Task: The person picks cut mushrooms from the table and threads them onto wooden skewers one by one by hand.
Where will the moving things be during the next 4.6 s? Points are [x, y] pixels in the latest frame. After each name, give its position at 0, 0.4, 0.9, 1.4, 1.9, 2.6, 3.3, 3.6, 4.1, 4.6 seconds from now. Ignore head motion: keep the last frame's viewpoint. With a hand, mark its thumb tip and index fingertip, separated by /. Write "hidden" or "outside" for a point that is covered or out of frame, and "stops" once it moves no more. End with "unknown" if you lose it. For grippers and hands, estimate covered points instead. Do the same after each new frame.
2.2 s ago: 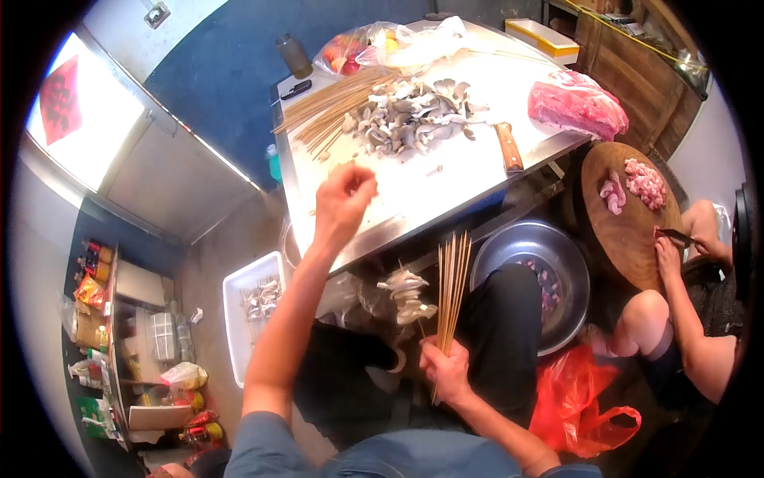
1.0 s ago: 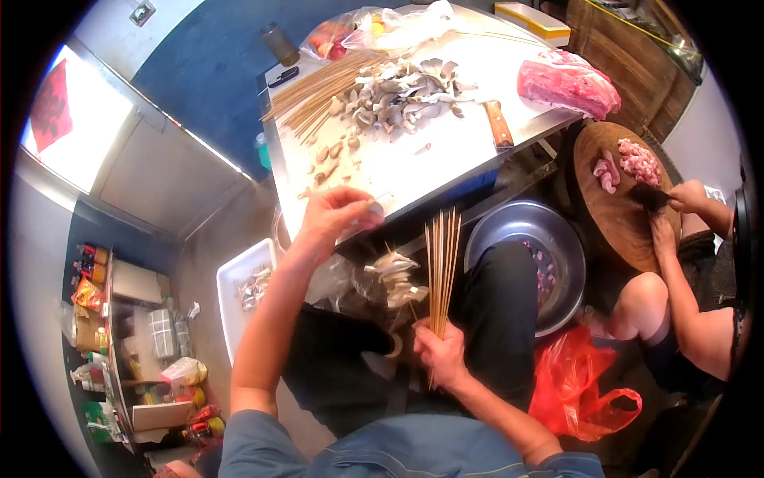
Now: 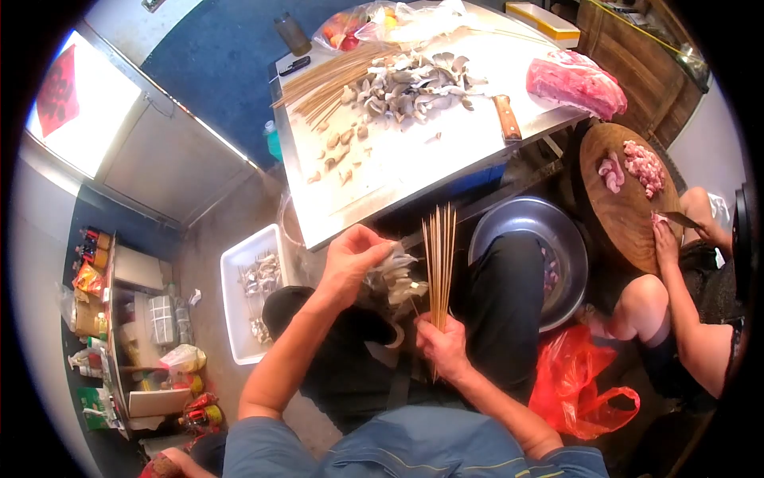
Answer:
bundle of wooden skewers: [439, 278] [438, 279] [444, 271] [413, 281] [403, 293] [383, 304] [383, 303] [384, 303] [402, 293] [403, 293]
skewered oyster mushrooms: [399, 278] [411, 302] [398, 269] [368, 273] [309, 258] stops
oyster mushroom piece: [394, 251] [408, 279] hidden hidden hidden hidden hidden hidden hidden hidden
left hand: [389, 248]/[381, 247] [403, 281]/[397, 277] [371, 258]/[366, 255] [363, 283]/[370, 269] [303, 268]/[302, 252] stops
right hand: [422, 321]/[418, 321] [420, 318]/[418, 321] [427, 311]/[422, 307] [404, 319]/[400, 310] [405, 327]/[402, 327] [389, 339]/[388, 340] unknown

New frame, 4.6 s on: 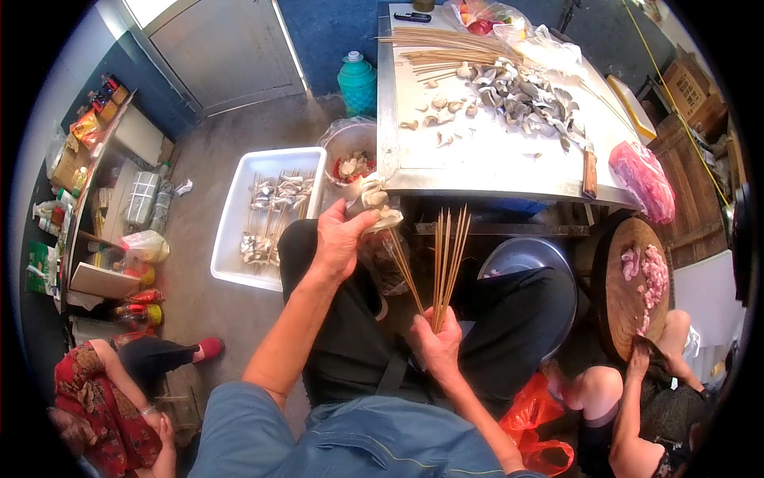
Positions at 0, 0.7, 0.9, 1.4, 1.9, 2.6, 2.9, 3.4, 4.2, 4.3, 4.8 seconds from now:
skewered oyster mushrooms: [376, 204] [377, 207] [377, 207] [386, 217] [395, 225] [399, 231] [397, 236] [403, 249] [407, 262] stops
left hand: [375, 211]/[374, 195] [377, 214]/[376, 195] [377, 215]/[377, 195] [384, 225]/[384, 205] [400, 235]/[401, 214] [397, 224]/[395, 209] [382, 215]/[383, 210] [394, 233]/[394, 227] [398, 241]/[399, 238] stops

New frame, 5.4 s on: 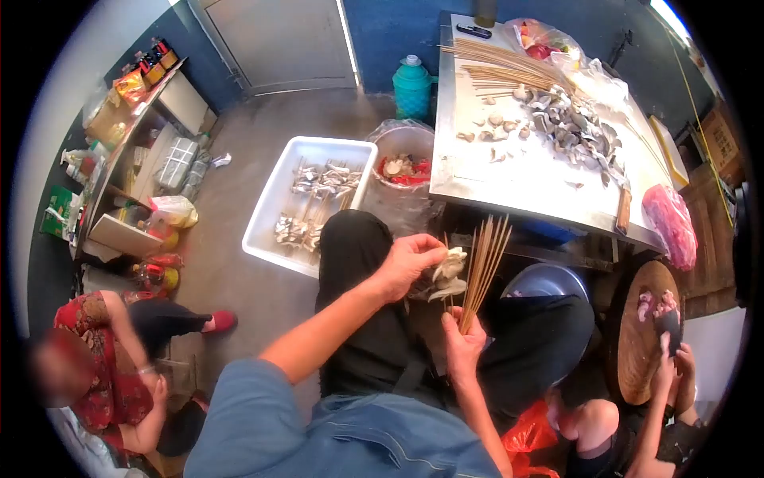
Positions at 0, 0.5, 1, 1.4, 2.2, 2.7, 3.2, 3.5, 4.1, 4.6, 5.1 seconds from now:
bundle of wooden skewers: [480, 281] [478, 271] [470, 279] [452, 279] [441, 279] [460, 281] [441, 278] [450, 278] [452, 282] [457, 281] [462, 281]
skewered oyster mushrooms: [449, 275] [453, 289] [310, 109] [305, 179] [315, 180] stops
left hand: [446, 253]/[446, 252] [455, 278]/[454, 272] [311, 97]/[306, 93] [311, 152]/[306, 146] [338, 204]/[320, 186] [297, 198]/[299, 193] [307, 207]/[307, 204] [315, 176]/[311, 171] [530, 100]/[538, 91] [540, 118]/[555, 111] [526, 129]/[531, 125]
right hand: [449, 314]/[449, 313] [447, 311]/[445, 308] [447, 313]/[439, 315] [437, 313]/[429, 317] [435, 312]/[425, 311] [446, 320]/[441, 314] [435, 319]/[429, 314] [440, 324]/[436, 316] [444, 325]/[443, 324] stops

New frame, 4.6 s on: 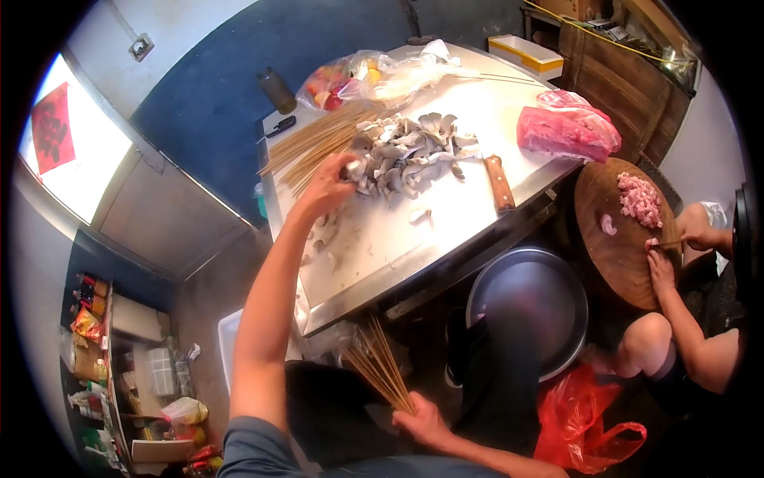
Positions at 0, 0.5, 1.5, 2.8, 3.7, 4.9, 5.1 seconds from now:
bundle of wooden skewers: [384, 373] [387, 373] [388, 372] [412, 366] [429, 353] stops
wooden skewer with oyster mushrooms: hidden [368, 383] [370, 383] [381, 368] [390, 351] stops
oyster mushroom piece: hidden hidden [309, 208] [347, 332] [387, 350] stops
left hand: [350, 184]/[359, 163] [336, 215]/[338, 207] [316, 214]/[314, 211] [333, 323]/[343, 320] [338, 253]/[334, 251] [353, 315]/[349, 305] [358, 322]/[355, 315]
right hand: [397, 411]/[402, 408] [399, 413]/[399, 410] [399, 413]/[397, 408] [405, 405]/[403, 400] [413, 395]/[412, 391] stops

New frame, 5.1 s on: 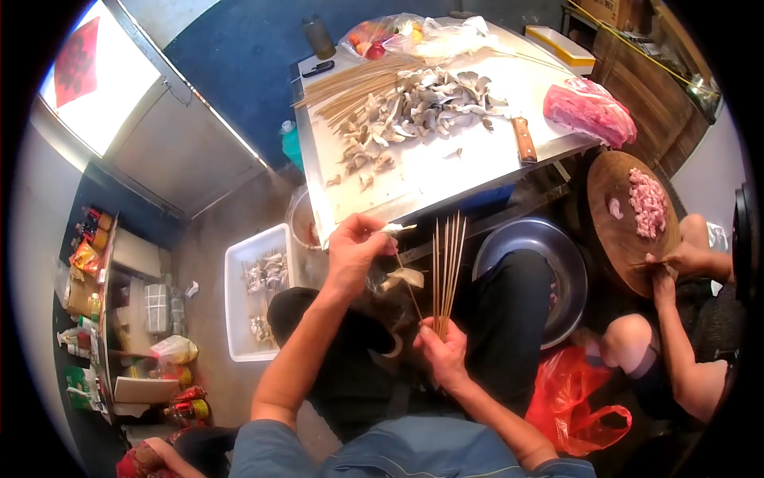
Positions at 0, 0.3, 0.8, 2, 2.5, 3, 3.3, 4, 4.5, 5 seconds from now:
oyster mushroom piece: [395, 228] [397, 232] [413, 264] [399, 271] hidden hidden hidden hidden hidden hidden
oyster mushroom piece: hidden hidden hidden [378, 234] [400, 270] hidden hidden hidden hidden hidden
oyster mushroom piece: hidden hidden hidden hidden hidden hidden [355, 132] [380, 239] [390, 245] [405, 264]
left hand: [386, 235]/[384, 227] [387, 237]/[386, 229] [381, 236]/[389, 226] [367, 229]/[368, 228] [391, 263]/[395, 258] [369, 142]/[360, 141] [357, 139]/[352, 141] [378, 242]/[377, 232] [382, 253]/[383, 245] [394, 270]/[396, 266]

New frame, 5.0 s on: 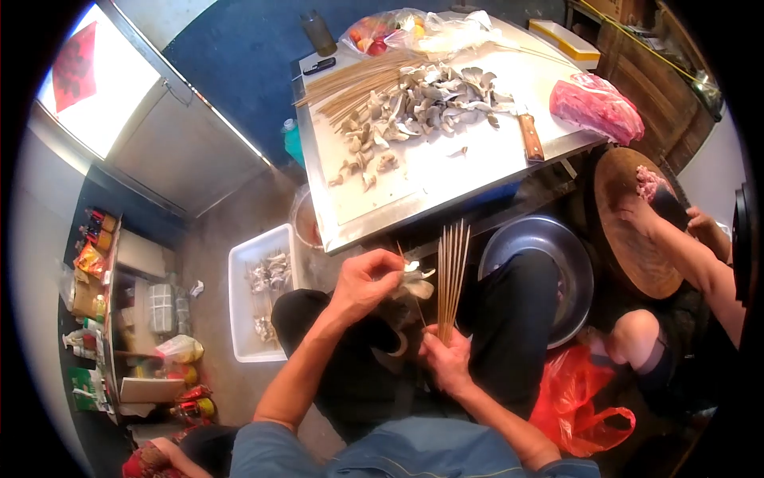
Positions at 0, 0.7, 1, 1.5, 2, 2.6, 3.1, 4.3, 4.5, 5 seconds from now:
oyster mushroom piece: hidden hidden hidden [363, 166] [374, 199] [393, 241] [402, 260] hidden hidden hidden
oyster mushroom piece: hidden hidden hidden hidden hidden hidden [379, 139] [397, 239] [397, 237] [398, 244]
left hand: [398, 273]/[400, 268] [351, 165]/[355, 159] [352, 179]/[361, 168] [363, 166]/[363, 160] [371, 201]/[370, 199] [392, 246]/[395, 239] [375, 145]/[371, 148] [392, 238]/[387, 234] [392, 239]/[386, 233] [391, 238]/[389, 239]

